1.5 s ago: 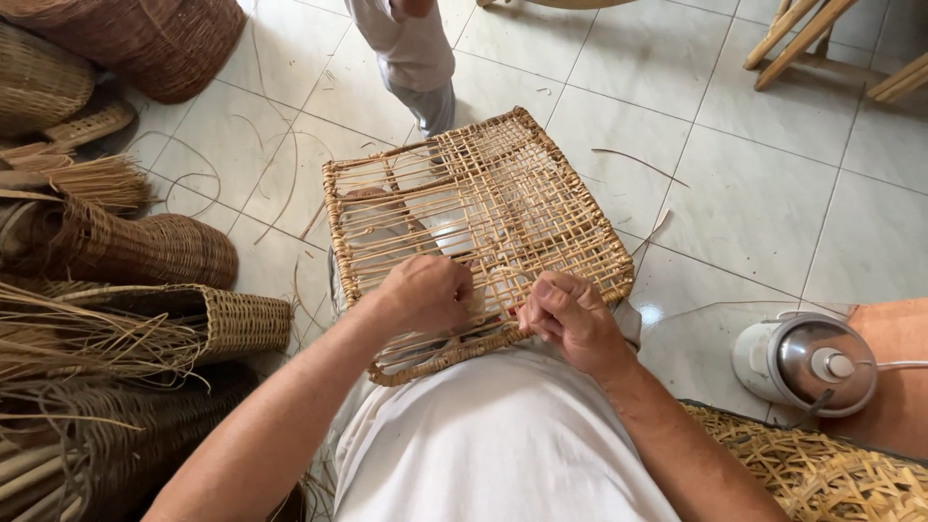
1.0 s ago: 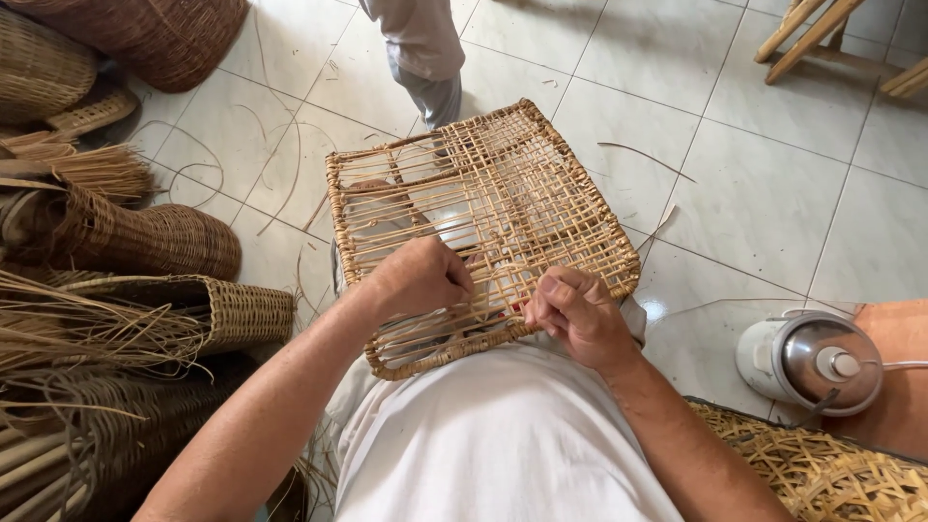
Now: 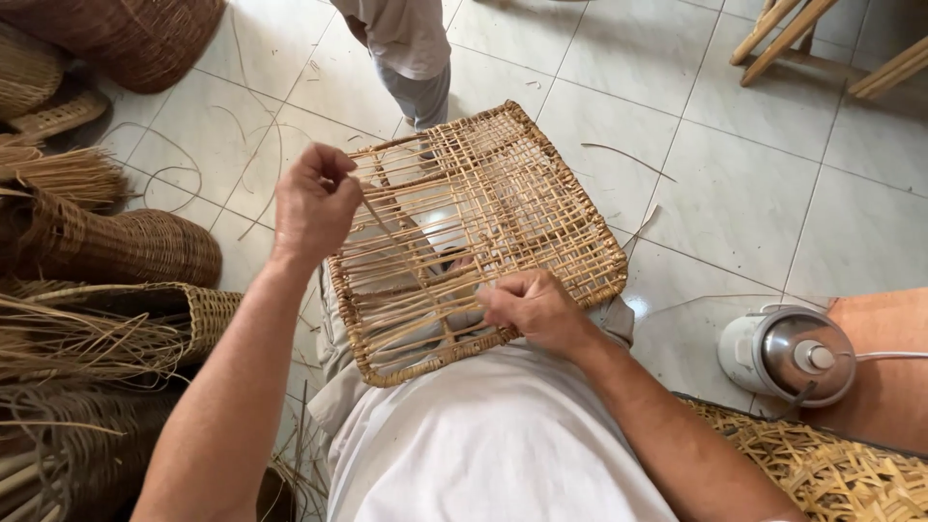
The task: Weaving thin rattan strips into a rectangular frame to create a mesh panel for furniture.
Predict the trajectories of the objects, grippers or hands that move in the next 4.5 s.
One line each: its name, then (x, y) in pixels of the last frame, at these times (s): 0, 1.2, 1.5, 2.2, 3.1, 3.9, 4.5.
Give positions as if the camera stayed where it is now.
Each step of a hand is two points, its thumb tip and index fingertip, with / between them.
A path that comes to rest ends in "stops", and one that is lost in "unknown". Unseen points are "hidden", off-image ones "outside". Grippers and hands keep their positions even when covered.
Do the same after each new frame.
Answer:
rectangular woven rattan frame: (467, 239) (457, 240) (452, 235) (456, 230) (439, 225) (389, 253) (391, 245)
thin rattan strip: (389, 232) (364, 197) (375, 175) (387, 183) (335, 209) stops
left hand: (352, 187)/(358, 170) (438, 293)/(448, 291) (451, 303)/(444, 294) (474, 293)/(466, 281) (413, 349)/(401, 315) (334, 368)/(267, 332) (416, 358)/(412, 349)
right hand: (480, 296)/(502, 327) (491, 317)/(494, 290) (469, 329)/(476, 293) (482, 321)/(480, 306) (542, 253)/(577, 201) (498, 242)/(522, 211) (458, 306)/(447, 269)

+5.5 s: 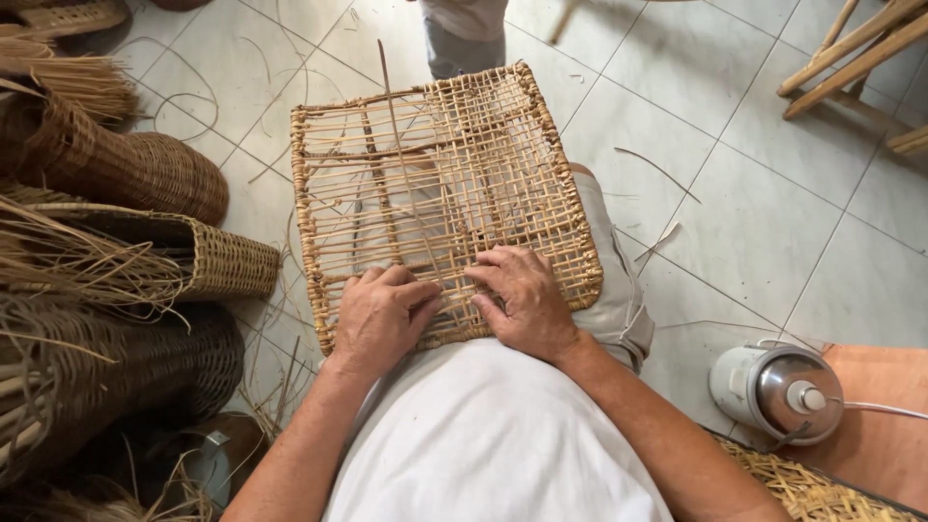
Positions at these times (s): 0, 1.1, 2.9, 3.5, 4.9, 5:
left hand: (437, 305)/(436, 297) (438, 304)/(433, 299) (441, 305)/(430, 298) (427, 306)/(426, 292) (422, 292)/(417, 290) (422, 292)/(416, 290)
right hand: (472, 300)/(466, 277) (453, 284)/(460, 267) (656, 489)/(614, 506) (468, 293)/(460, 281) stops

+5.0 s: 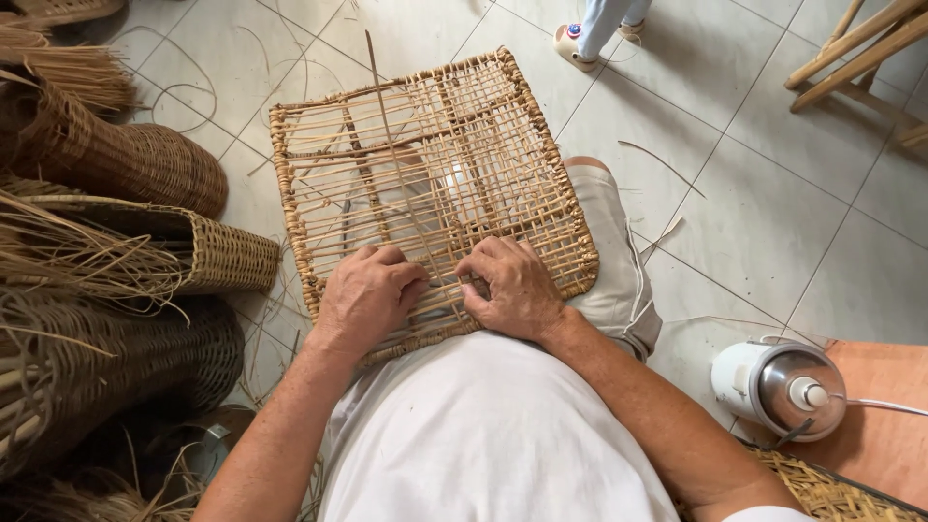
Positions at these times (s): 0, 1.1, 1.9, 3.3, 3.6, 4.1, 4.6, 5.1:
thin rattan strip: (392, 151) (430, 252) (407, 202) (428, 281) stops
left hand: (425, 284)/(419, 281) (410, 234)/(405, 217) (410, 142)/(416, 128) (392, 286)/(381, 291) (395, 293)/(380, 283) (395, 289)/(379, 285) (397, 289)/(382, 284) (394, 275)/(392, 274)
right hand: (466, 290)/(461, 276) (466, 255)/(458, 257) (444, 170)/(418, 170) (472, 281)/(472, 299) (467, 287)/(481, 307) (464, 294)/(473, 303) (458, 287)/(473, 295) (453, 288)/(470, 295)

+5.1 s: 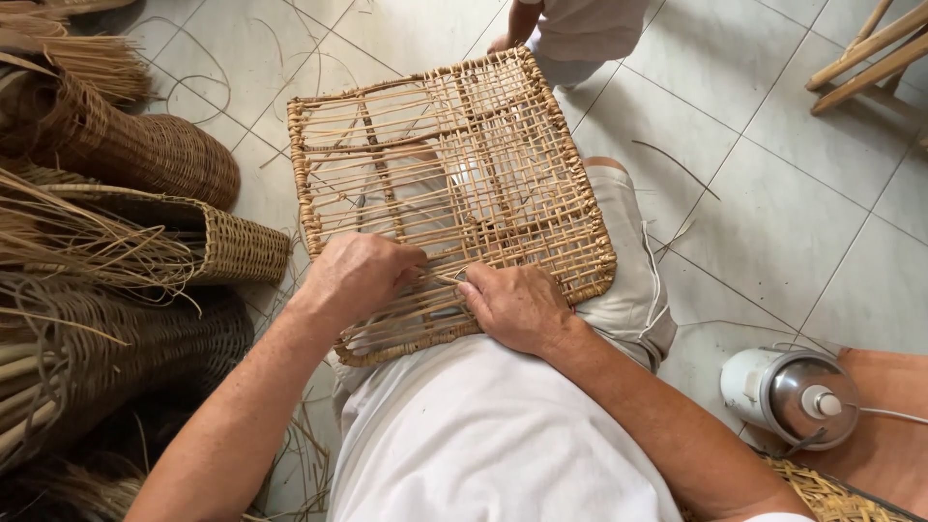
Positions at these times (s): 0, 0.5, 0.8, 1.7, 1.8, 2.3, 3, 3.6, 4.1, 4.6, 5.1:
thin rattan strip: (441, 278) (440, 279) (440, 276) (454, 263) (476, 268) (489, 232) (445, 275) (447, 286) stops
left hand: (405, 272)/(403, 271) (408, 273)/(400, 276) (407, 268)/(396, 268) (390, 289)/(383, 291) (392, 291)/(384, 293) (408, 291)/(399, 291) (399, 288)/(388, 285) (398, 287)/(388, 285) (396, 283)/(391, 288) (400, 286)/(393, 277) (404, 291)/(407, 276)
right hand: (464, 287)/(480, 294) (463, 287)/(484, 295) (463, 291)/(479, 297) (502, 276)/(497, 281) (514, 262)/(508, 268) (528, 249)/(524, 250) (492, 283)/(490, 287) (488, 292)/(492, 297) (485, 294)/(489, 299) (478, 291)/(483, 294) (471, 295)/(475, 294)

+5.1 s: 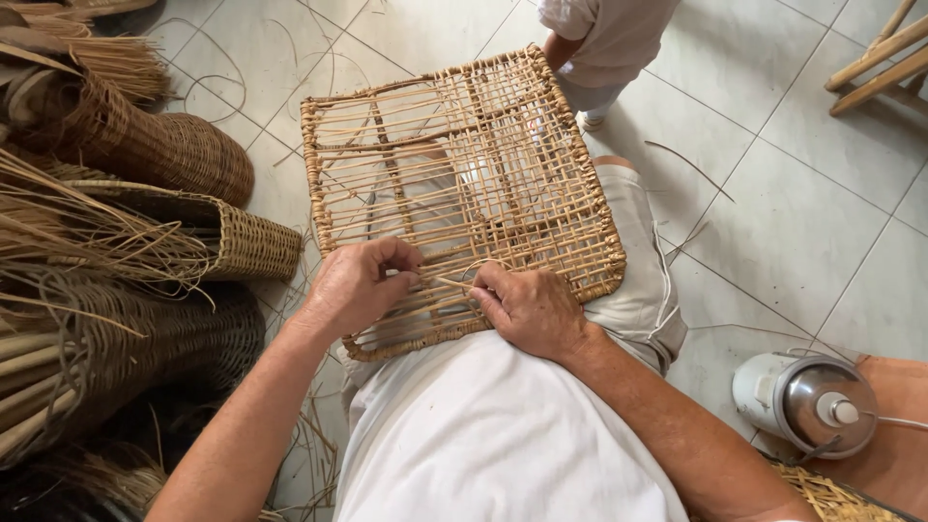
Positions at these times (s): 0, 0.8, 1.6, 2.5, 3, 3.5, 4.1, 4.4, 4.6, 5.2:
thin rattan strip: (448, 281) (461, 256) (450, 257) (455, 271) (451, 274) (450, 285) (443, 292) (442, 292) (442, 291) (430, 263)
left hand: (411, 288)/(414, 272) (407, 264)/(418, 265) (412, 265)/(420, 267) (416, 267)/(418, 264) (409, 271)/(410, 267) (405, 268)/(402, 263) (405, 266)/(410, 257) (410, 267)/(410, 261) (410, 270)/(412, 265) (393, 244)/(394, 233)
right hand: (478, 292)/(482, 291) (471, 291)/(471, 289) (470, 251)/(466, 259) (481, 270)/(480, 280) (482, 274)/(479, 284) (478, 287)/(479, 296) (475, 293)/(475, 301) (468, 297)/(475, 305) (469, 296)/(476, 305) (473, 289)/(467, 280)

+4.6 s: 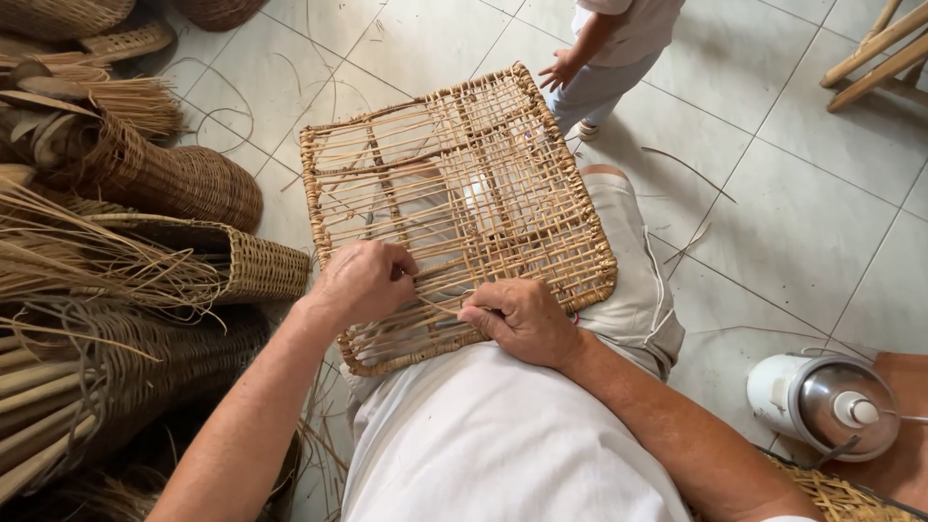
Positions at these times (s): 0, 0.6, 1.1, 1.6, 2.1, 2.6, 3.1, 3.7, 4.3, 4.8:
thin rattan strip: (438, 306) (425, 278) stops
left hand: (407, 286)/(409, 281) (389, 261)/(391, 250) (391, 260)/(385, 259) (392, 265)/(385, 267) (394, 265)/(391, 272) (392, 261)/(380, 263) (391, 259)/(390, 259) (394, 270)/(397, 257) (389, 252)/(392, 247) (393, 251)/(389, 249)
right hand: (461, 310)/(470, 318) (466, 302)/(460, 294) (470, 301)/(467, 300) (473, 299)/(470, 299) (473, 298)/(470, 299) (473, 298)/(469, 298) (469, 301)/(465, 299) (461, 299)/(461, 301) (472, 282)/(471, 290) (470, 278)/(470, 304)

